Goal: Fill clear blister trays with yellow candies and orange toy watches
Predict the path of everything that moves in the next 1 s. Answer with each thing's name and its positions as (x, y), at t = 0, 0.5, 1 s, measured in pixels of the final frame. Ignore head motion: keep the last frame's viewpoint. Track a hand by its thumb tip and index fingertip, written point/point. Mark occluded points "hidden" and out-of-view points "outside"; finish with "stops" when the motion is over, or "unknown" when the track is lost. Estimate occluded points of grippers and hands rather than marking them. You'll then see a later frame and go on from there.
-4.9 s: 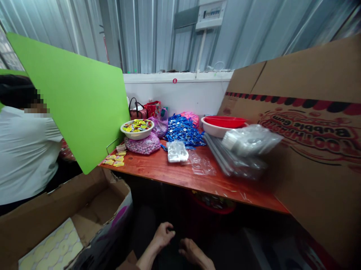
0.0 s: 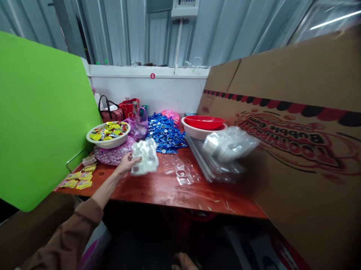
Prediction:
stack of clear blister trays: (144, 157) (131, 177) (131, 178)
left hand: (142, 158)/(138, 153) (122, 175)/(121, 173) (122, 176)/(121, 174)

